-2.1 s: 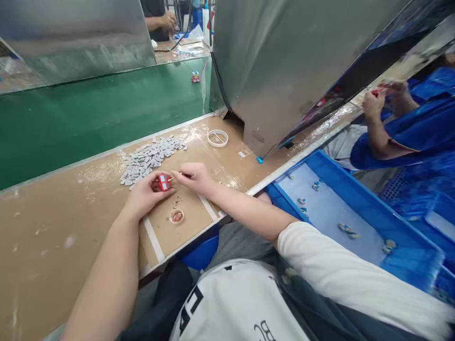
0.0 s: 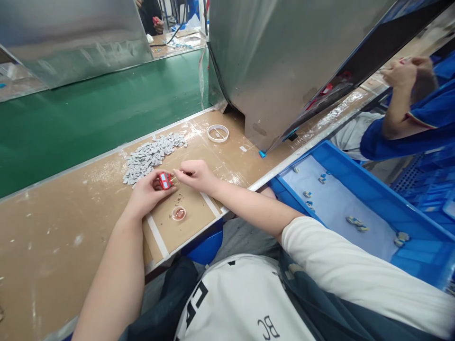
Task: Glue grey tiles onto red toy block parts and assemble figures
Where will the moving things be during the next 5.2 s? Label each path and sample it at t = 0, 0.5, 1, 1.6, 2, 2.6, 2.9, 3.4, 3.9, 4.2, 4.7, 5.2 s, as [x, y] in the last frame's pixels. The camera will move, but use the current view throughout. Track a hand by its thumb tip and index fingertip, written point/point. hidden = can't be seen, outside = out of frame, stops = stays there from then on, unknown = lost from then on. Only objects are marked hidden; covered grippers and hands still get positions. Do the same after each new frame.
red toy block with blue windows: [165, 180] [165, 180] [150, 172] [141, 172] [140, 172] [144, 174] [145, 175] [146, 175] [154, 176] [154, 176] [155, 179] [152, 177]
thin glue applicator stick: [173, 177] [173, 177] [177, 211] stops
small grey tile: hidden hidden hidden [184, 145] [169, 148] [158, 165] [159, 165] [162, 160] [156, 170] [156, 171] [158, 173] hidden
left hand: [180, 188]/[171, 176] [180, 188]/[171, 176] [167, 176]/[155, 168] [156, 172]/[147, 163] [156, 173]/[146, 163] [157, 175]/[148, 165] [158, 175]/[148, 166] [159, 174]/[150, 165] [161, 178]/[157, 167] [162, 178]/[157, 168] [159, 180]/[159, 170] [162, 181]/[152, 165]
right hand: [173, 171]/[191, 176] [171, 171]/[190, 177] [173, 214]/[192, 207] [185, 147]/[187, 146] [166, 147]/[169, 150] [157, 168]/[160, 166] [160, 163]/[163, 162] [160, 158]/[165, 157] [157, 172]/[158, 173] [156, 172]/[157, 175] [156, 175]/[162, 176] [156, 175]/[161, 180]

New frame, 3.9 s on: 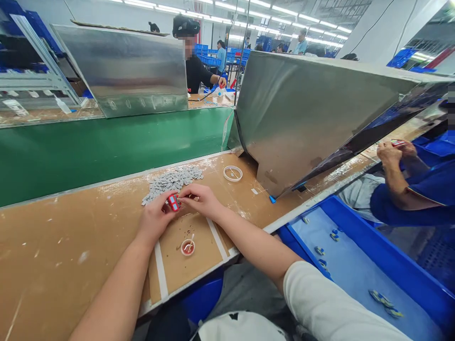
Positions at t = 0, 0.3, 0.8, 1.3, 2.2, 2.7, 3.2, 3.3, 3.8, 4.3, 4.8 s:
red toy block with blue windows: [173, 202] [172, 202] [173, 205] [171, 203] [169, 204] [168, 202] [168, 200] [167, 201] [168, 201] [163, 194] [176, 202]
left hand: [179, 205]/[177, 194] [180, 205]/[177, 195] [176, 206]/[178, 197] [179, 208]/[174, 192] [175, 207]/[175, 198] [169, 212]/[172, 195] [171, 209]/[172, 196] [169, 206]/[170, 196] [173, 203]/[171, 197] [169, 196]/[164, 193] [187, 210]/[180, 196]
right hand: [178, 200]/[178, 201] [177, 200]/[176, 202] [177, 202]/[180, 204] [177, 202]/[179, 207] [174, 208]/[183, 211] [175, 206]/[181, 209] [174, 207]/[182, 209] [174, 206]/[181, 210] [176, 204]/[182, 211] [188, 242]/[201, 232] [185, 245]/[199, 237]

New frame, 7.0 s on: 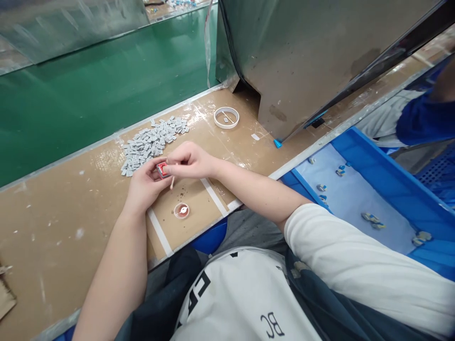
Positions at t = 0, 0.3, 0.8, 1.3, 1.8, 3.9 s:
thin glue applicator stick: [172, 182] [175, 206] [179, 190] [168, 164] [169, 162] hidden
right hand: [160, 171]/[182, 170] [177, 204]/[187, 197] [167, 179]/[185, 175] [164, 151]/[183, 154] [166, 151]/[185, 154] [167, 203]/[184, 197]

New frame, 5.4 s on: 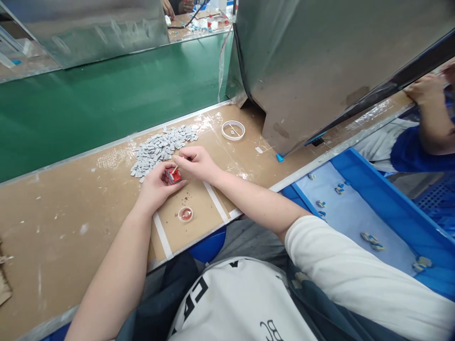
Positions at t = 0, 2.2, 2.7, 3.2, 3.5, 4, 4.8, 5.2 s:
red toy block with blue windows: [173, 175] hidden hidden hidden [150, 164] [151, 162] [155, 164] [162, 168]
thin glue applicator stick: [174, 170] [183, 208] stops
grey, yellow and blue toy head piece: hidden hidden [329, 199] [300, 178] [215, 160] [172, 148] hidden hidden
right hand: [171, 157]/[191, 163] [206, 162]/[216, 171] [321, 191]/[325, 191] [309, 177]/[296, 165] [222, 153]/[199, 150] [171, 137]/[170, 144] [168, 140]/[178, 155] [167, 151]/[168, 156]

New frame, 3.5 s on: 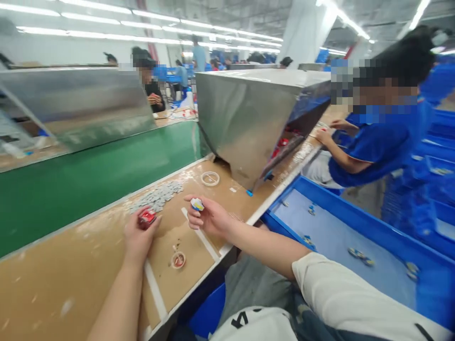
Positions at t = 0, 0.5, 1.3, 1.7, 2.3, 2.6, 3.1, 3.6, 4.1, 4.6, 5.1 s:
red toy block with blue windows: [146, 218] [147, 216] [151, 218] [156, 220] [159, 223] [160, 221] [152, 217] [156, 232] [161, 248] stops
grey, yellow and blue toy head piece: [197, 205] [165, 201] hidden hidden hidden hidden [154, 209] [154, 224] [159, 237] stops
left hand: [161, 215]/[150, 207] [160, 214]/[151, 208] [162, 216]/[152, 210] [162, 222]/[154, 214] [166, 224]/[156, 218] [174, 222]/[161, 215] [161, 213]/[151, 217] [165, 233]/[150, 225] [172, 245]/[155, 240] [174, 246]/[158, 243] [176, 243]/[154, 247]
right hand: [200, 199]/[185, 200] [165, 193]/[163, 199] [162, 196]/[170, 206] [161, 204]/[161, 209] [157, 213]/[158, 218] [158, 207]/[159, 212] [156, 228]/[149, 206] [160, 237]/[144, 222] [163, 251]/[167, 234] [166, 257]/[171, 238] [168, 252]/[172, 236]

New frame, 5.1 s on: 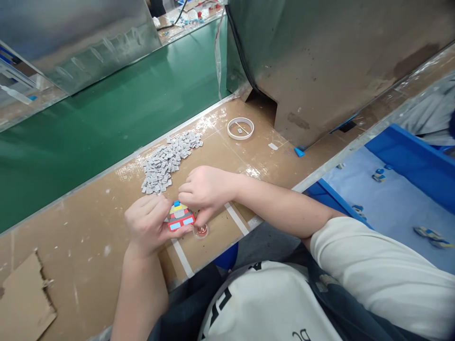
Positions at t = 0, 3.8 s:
red toy block with blue windows: [181, 221] [193, 264]
grey, yellow and blue toy head piece: [178, 208] [188, 245]
right hand: [186, 221]/[190, 203] [192, 253]/[197, 224]

